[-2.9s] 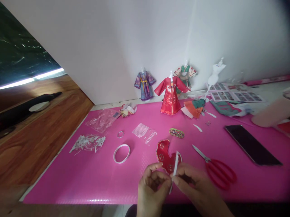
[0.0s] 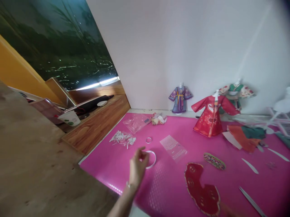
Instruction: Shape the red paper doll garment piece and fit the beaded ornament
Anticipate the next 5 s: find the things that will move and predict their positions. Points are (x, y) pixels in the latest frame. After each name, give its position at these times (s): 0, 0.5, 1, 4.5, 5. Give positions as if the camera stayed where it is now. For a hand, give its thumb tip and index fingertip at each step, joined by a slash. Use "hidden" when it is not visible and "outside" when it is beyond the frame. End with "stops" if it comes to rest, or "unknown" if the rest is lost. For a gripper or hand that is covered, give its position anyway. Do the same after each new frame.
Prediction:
red-handled scissors: (258, 209) (258, 209) outside hidden outside
white tape strip: (145, 153) (127, 136) hidden hidden hidden
left hand: (149, 155)/(146, 149) (130, 137)/(128, 134) (167, 166)/(167, 162) (212, 211)/outside (203, 207)/(207, 209)

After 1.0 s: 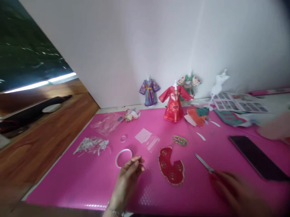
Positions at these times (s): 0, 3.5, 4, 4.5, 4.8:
red-handled scissors: (215, 175) hidden (219, 193) (211, 191) (205, 190)
left hand: (139, 162)/(140, 158) (177, 188)/(177, 195) (173, 186)/(177, 186) (180, 198)/(184, 188) (177, 197)/(183, 191)

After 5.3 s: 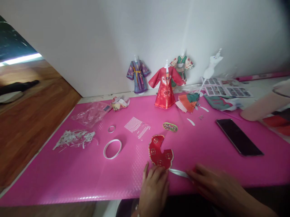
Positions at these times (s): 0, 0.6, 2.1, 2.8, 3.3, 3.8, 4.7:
red-handled scissors: (191, 177) (191, 177) (201, 164) (202, 148) (200, 144) (200, 143) (199, 142)
left hand: (166, 179)/(171, 174) (166, 180)/(171, 174) (159, 179)/(163, 170) (166, 183)/(173, 172) (162, 175)/(168, 168) (155, 160)/(162, 152) (163, 138)/(164, 136)
right hand: (196, 180)/(187, 173) (195, 179)/(187, 173) (205, 173)/(197, 162) (203, 153)/(202, 145) (200, 147)/(198, 142) (200, 145)/(197, 141) (199, 145)/(197, 143)

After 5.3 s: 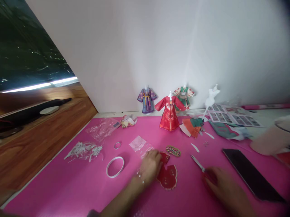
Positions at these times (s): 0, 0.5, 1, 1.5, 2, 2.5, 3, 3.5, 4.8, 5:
red-handled scissors: (206, 172) (204, 172) (205, 173) (202, 169) (212, 173) (209, 166) stops
red gold-edged garment piece: (166, 173) (162, 170) (165, 166) (162, 166) (162, 166) (160, 162) stops
left hand: (161, 162)/(162, 160) (164, 177)/(164, 164) (162, 172)/(166, 161) (145, 171)/(150, 162) (150, 166)/(152, 156) (156, 174)/(159, 165) (156, 173)/(157, 161) (159, 173)/(158, 159) (158, 167)/(156, 155) (159, 167)/(157, 155)
right hand: (205, 175)/(204, 173) (205, 177)/(204, 174) (206, 178)/(204, 173) (204, 174)/(201, 169) (213, 179)/(210, 174) (210, 171)/(207, 166) (185, 158)/(180, 150) (176, 151)/(178, 142) (179, 162)/(181, 152) (180, 162)/(180, 152)

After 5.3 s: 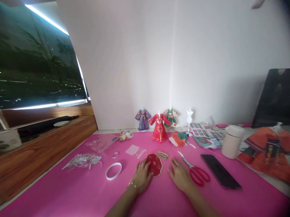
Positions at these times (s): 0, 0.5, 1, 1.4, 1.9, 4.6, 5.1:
left hand: (152, 173)/(151, 163) (152, 172)/(151, 162) (153, 172)/(151, 162) (153, 172)/(151, 162) (144, 163)/(146, 159) (152, 127)/(153, 127) (151, 129)/(152, 130)

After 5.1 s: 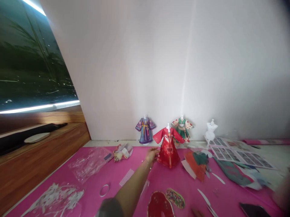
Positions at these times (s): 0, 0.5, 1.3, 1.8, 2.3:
left hand: (157, 147)/(158, 147) (158, 148)/(158, 149) (159, 133)/(157, 130) (160, 138)/(159, 133) (160, 133)/(159, 131)

